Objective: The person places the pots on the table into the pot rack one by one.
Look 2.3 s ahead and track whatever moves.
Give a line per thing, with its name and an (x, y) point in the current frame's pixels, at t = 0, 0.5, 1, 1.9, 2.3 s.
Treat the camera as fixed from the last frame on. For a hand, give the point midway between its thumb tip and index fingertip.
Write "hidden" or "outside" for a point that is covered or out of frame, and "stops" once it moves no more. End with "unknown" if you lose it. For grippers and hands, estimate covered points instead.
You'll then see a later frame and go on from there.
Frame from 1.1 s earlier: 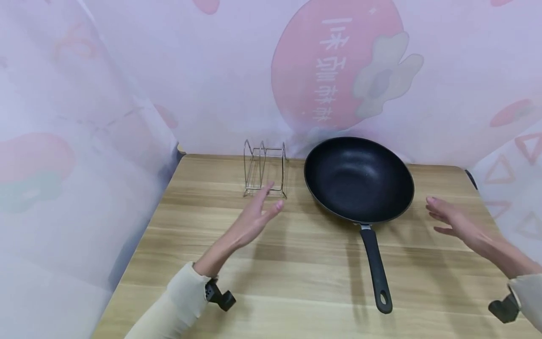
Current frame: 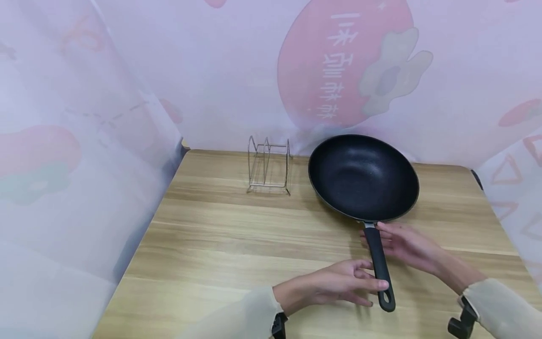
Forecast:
black wok with long handle: (364, 182) (364, 182) (364, 182) (367, 180) (364, 166)
left hand: (370, 275) (380, 272) (380, 272) (375, 286) (366, 291)
right hand: (360, 226) (354, 228) (351, 229) (350, 236) (345, 233)

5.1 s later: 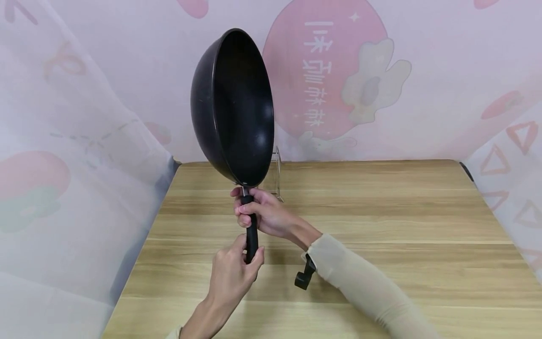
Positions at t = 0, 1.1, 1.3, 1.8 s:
black wok with long handle: (235, 115) (244, 123) stops

